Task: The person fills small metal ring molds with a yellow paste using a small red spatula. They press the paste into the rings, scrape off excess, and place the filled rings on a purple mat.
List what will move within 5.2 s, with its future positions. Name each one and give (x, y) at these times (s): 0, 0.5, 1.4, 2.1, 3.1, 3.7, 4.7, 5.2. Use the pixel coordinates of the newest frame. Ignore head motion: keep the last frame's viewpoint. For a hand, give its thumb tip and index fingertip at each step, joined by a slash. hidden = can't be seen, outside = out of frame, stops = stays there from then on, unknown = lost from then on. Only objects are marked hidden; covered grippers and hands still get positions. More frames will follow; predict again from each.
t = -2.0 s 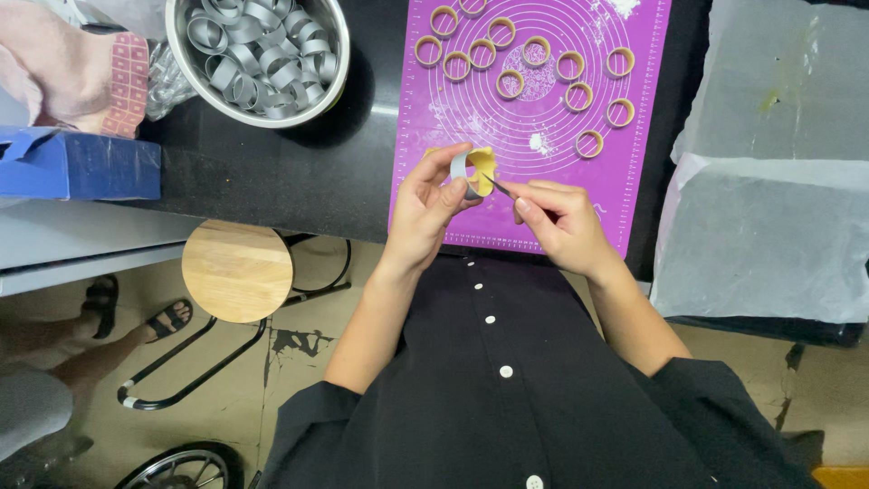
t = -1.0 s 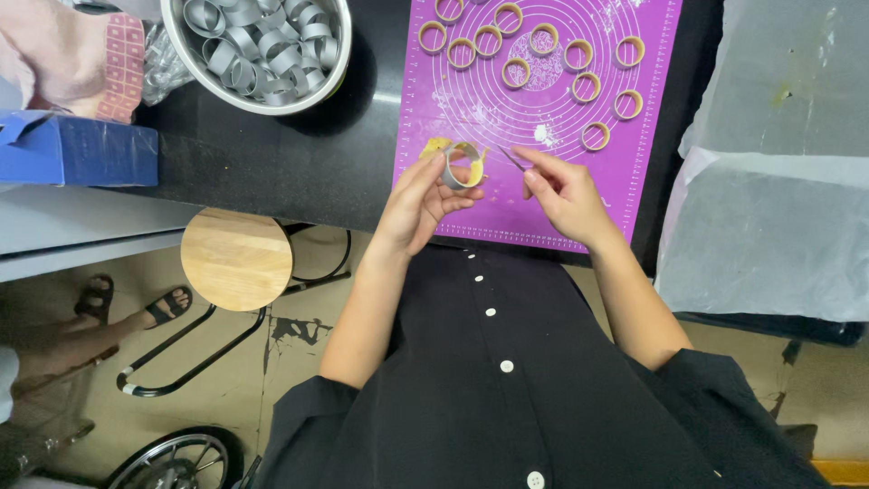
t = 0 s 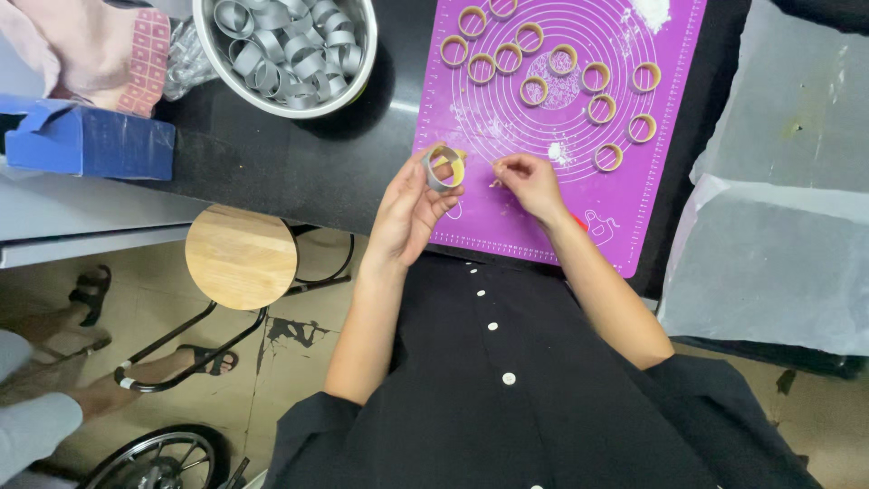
dough-lined metal ring mold: (444, 168) (473, 180) (526, 193) (534, 196) (580, 117) (588, 135) (602, 183) (603, 186)
small scrap of yellow dough: (497, 175) (514, 171) hidden hidden hidden hidden hidden hidden
left hand: (416, 165)/(442, 147) (455, 169)/(472, 152) (532, 227)/(526, 163) (535, 230)/(538, 167) (581, 176)/(581, 78) (601, 182)/(591, 93) (603, 229)/(610, 145) (600, 228)/(624, 152)
right hand: (492, 165)/(491, 162) (521, 173)/(510, 162) (520, 187)/(505, 176) (519, 192)/(507, 180) (583, 111)/(578, 73) (577, 133)/(593, 82) (592, 175)/(567, 152) (595, 187)/(562, 167)

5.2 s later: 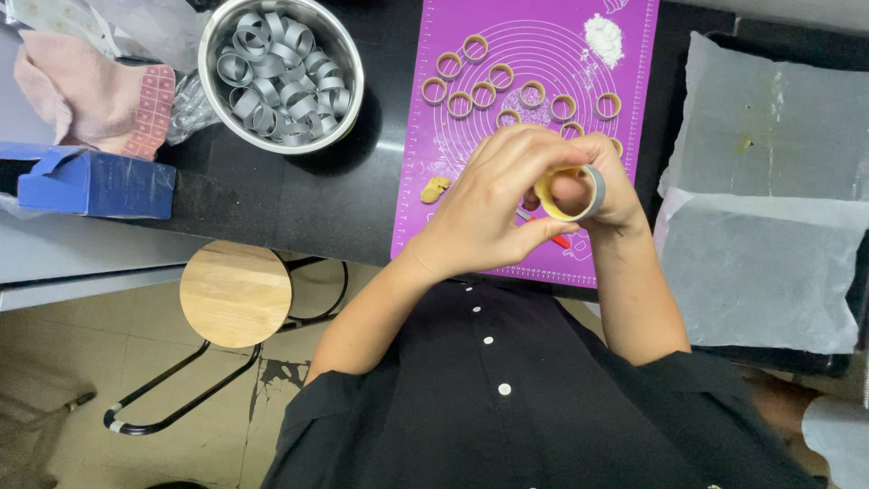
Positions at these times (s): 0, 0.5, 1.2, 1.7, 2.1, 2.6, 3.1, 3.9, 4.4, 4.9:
dough-lined metal ring mold: (572, 192) (570, 195) (569, 195) (565, 198) (509, 160) (435, 192) (457, 185) (453, 189) (462, 196) (458, 199)
small red-handled spatula knife: (551, 235) (551, 235) (551, 235) (551, 235) (551, 235) (532, 218) (532, 198) (513, 206) (513, 213) (529, 206)
left hand: (573, 229)/(584, 157) (570, 229)/(583, 160) (579, 230)/(556, 164) (573, 233)/(554, 166) (513, 193)/(505, 140) (440, 200)/(430, 177) (468, 208)/(447, 172) (451, 205)/(451, 173) (446, 196)/(461, 179) (433, 192)/(455, 183)
right hand: (565, 194)/(535, 180) (557, 195)/(538, 186) (554, 185)/(548, 168) (553, 183)/(543, 172) (555, 156)/(524, 159) (544, 239)/(548, 219) (531, 215)/(525, 206) (516, 223)/(512, 202) (516, 228)/(512, 207) (531, 221)/(531, 207)

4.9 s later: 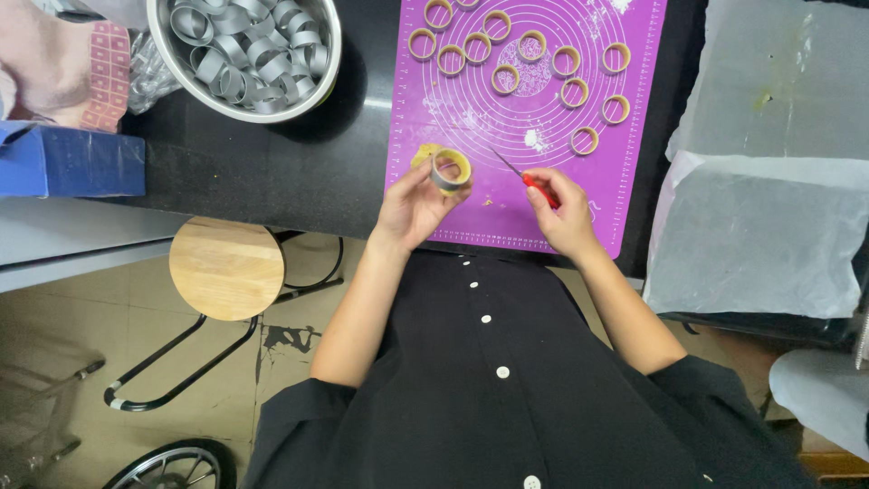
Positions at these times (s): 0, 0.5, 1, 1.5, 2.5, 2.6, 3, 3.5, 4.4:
dough-lined metal ring mold: (451, 170) (470, 169) (456, 163) (460, 167) (459, 177) (461, 184) (469, 185) (476, 172) (489, 185)
small red-handled spatula knife: (527, 179) (504, 169) (506, 187) (507, 183) (513, 187) (509, 190) (506, 174) (514, 178) (514, 178)
left hand: (424, 163)/(448, 152) (446, 162)/(478, 158) (443, 164)/(462, 150) (437, 160)/(458, 151) (437, 154)/(461, 174) (437, 159)/(459, 171) (445, 166)/(476, 168) (444, 171)/(465, 179) (447, 182)/(487, 189)
right hand: (529, 191)/(529, 175) (514, 172)/(487, 154) (511, 195)/(500, 176) (510, 191)/(501, 172) (517, 192)/(507, 174) (515, 196)/(506, 178) (503, 181)/(506, 166) (479, 213)/(506, 144) (479, 211)/(504, 131)

